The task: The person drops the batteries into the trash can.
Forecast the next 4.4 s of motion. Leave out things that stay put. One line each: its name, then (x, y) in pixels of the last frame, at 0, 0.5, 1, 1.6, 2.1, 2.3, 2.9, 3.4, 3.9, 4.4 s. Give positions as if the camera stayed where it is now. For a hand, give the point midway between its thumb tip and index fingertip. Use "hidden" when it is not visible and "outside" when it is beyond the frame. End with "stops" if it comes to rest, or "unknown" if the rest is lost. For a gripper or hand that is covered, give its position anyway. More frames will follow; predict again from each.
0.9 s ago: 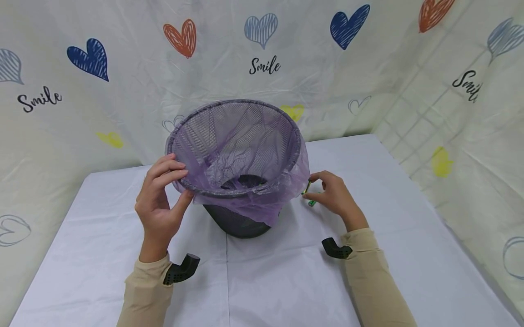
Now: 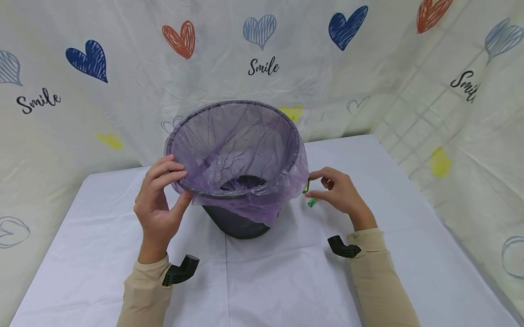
green and yellow battery: (307, 185) (310, 181) (316, 176) (319, 170) (321, 169) (321, 169) (318, 153) (302, 148) (288, 140) hidden
right hand: (315, 186) (319, 183) (326, 177) (330, 174) (331, 173) (331, 172) (328, 156) (313, 150) (298, 142) (297, 142)

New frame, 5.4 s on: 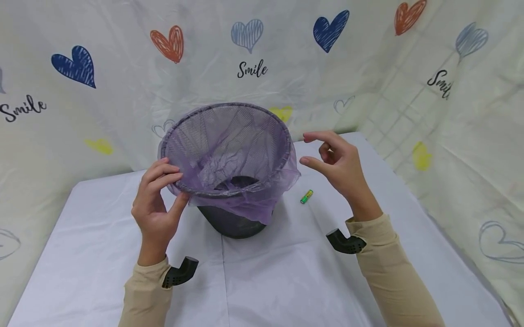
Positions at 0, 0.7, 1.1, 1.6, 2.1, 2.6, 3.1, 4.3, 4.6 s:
right hand: (310, 150) (320, 162) (321, 166) (319, 171) (317, 176) (316, 183) (314, 188) (313, 195) (313, 195)

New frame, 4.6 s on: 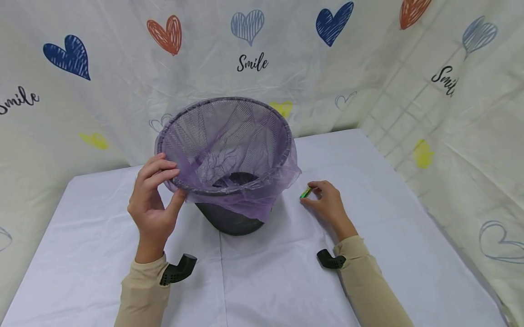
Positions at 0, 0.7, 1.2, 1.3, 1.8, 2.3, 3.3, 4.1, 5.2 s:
green and yellow battery: (306, 193) (304, 189) (305, 185) (305, 183) (307, 176) (306, 166) (308, 153) (303, 144) (283, 130)
right hand: (313, 192) (311, 188) (312, 184) (312, 183) (313, 176) (313, 168) (317, 156) (316, 144) (293, 130)

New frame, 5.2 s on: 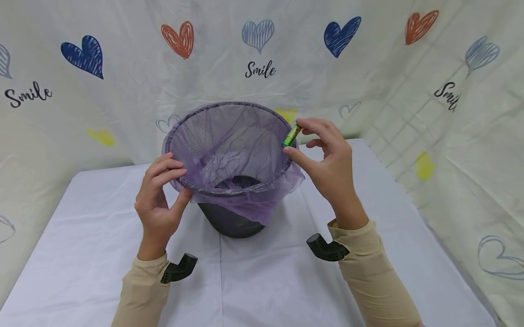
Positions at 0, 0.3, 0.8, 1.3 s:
right hand: (299, 136) (292, 138) (285, 142) (295, 138)

